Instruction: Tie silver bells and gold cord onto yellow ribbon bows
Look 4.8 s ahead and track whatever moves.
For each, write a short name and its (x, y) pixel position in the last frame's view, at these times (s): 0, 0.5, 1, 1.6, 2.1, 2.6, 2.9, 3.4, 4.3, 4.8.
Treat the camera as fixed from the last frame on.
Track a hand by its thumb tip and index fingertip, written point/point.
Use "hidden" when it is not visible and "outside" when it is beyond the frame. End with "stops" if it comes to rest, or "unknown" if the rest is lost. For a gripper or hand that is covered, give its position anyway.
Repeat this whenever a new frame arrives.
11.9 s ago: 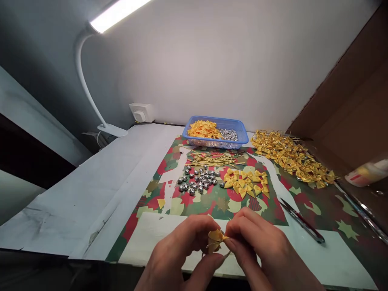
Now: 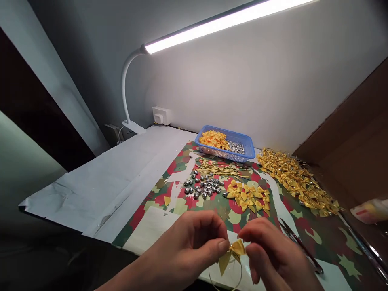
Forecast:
yellow ribbon bow with silver bell and gold cord loop: (233, 251) (230, 247) (231, 264) (233, 253) (233, 260) (234, 257) (231, 259) (237, 265) (231, 266) (232, 253)
left hand: (234, 239)/(227, 249) (231, 238)/(231, 245) (229, 257)/(230, 268) (229, 245)/(230, 255) (230, 246)/(237, 260) (229, 244)/(232, 259) (228, 247)/(236, 261) (226, 253)/(231, 261) (219, 253)/(222, 269) (221, 249)/(224, 257)

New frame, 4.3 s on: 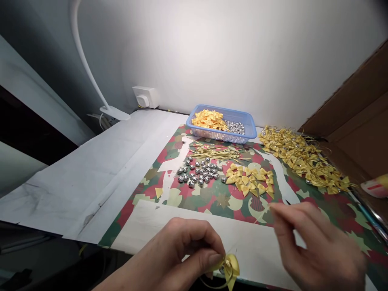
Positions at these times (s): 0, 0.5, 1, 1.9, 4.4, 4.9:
yellow ribbon bow with silver bell and gold cord loop: (229, 268) (230, 253) (224, 243) (219, 235) (218, 228) (225, 225)
left hand: (215, 253)/(218, 271) (217, 250)/(220, 259) (212, 241)/(214, 253) (206, 241)/(217, 235) (214, 227)/(216, 241) (232, 234)/(228, 252)

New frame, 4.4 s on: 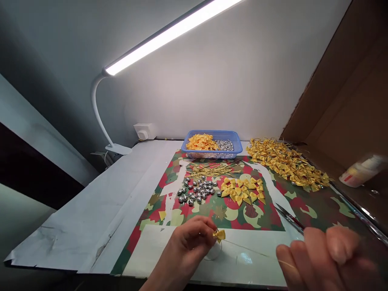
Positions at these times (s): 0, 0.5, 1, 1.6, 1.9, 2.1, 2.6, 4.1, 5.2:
yellow ribbon bow with silver bell and gold cord loop: (219, 236) (224, 232) (217, 236) (216, 241) (214, 237) (213, 237) (213, 237) (223, 235) (229, 242)
left hand: (215, 236)/(218, 247) (230, 238)/(230, 257) (211, 237)/(215, 261) (205, 232)/(212, 244) (206, 232)/(214, 240) (205, 231)/(207, 244) (207, 231)/(208, 248) (207, 234)/(208, 246) (236, 237)/(230, 231)

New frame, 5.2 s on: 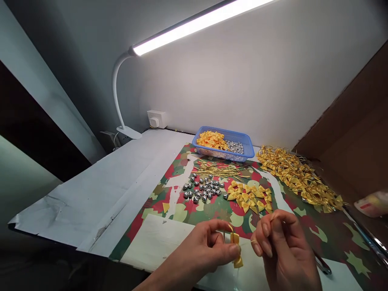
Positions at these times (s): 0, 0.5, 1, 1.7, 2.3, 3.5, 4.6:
yellow ribbon bow with silver bell and gold cord loop: (235, 249) (236, 248) (225, 234) (230, 246) (223, 254) (226, 236) (236, 229)
metal thread snips: (319, 260) (319, 260) (319, 260) (303, 234) (250, 246) (282, 223) (291, 225)
needle with thin yellow thread: (249, 239) (255, 243) (259, 246) (265, 251) stops
left hand: (246, 245)/(237, 237) (234, 240)/(239, 255) (229, 225)/(232, 242) (234, 223)/(234, 251) (231, 228)/(225, 256) (229, 226)/(232, 238) (222, 225)/(221, 211)
right hand: (275, 216)/(270, 223) (284, 224)/(277, 228) unknown

